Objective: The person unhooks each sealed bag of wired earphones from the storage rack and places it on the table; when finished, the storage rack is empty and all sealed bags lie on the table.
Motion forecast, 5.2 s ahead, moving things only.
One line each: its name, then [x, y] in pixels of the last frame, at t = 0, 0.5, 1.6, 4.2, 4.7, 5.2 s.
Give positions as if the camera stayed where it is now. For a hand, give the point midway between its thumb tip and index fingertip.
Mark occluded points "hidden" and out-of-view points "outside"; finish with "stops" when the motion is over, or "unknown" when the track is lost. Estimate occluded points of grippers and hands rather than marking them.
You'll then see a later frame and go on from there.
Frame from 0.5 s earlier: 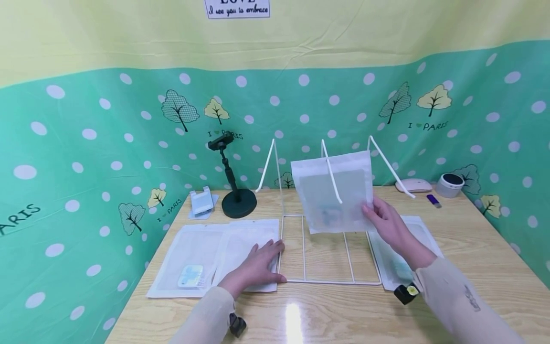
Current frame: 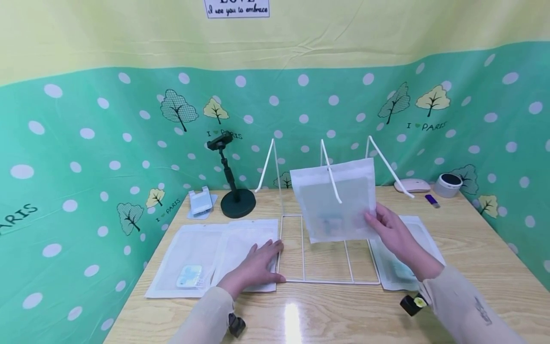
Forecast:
white translucent sealed earphone bag: [336, 202] [338, 210] [346, 230] hidden hidden [474, 255]
right hand: [362, 209] [365, 217] [379, 236] unknown

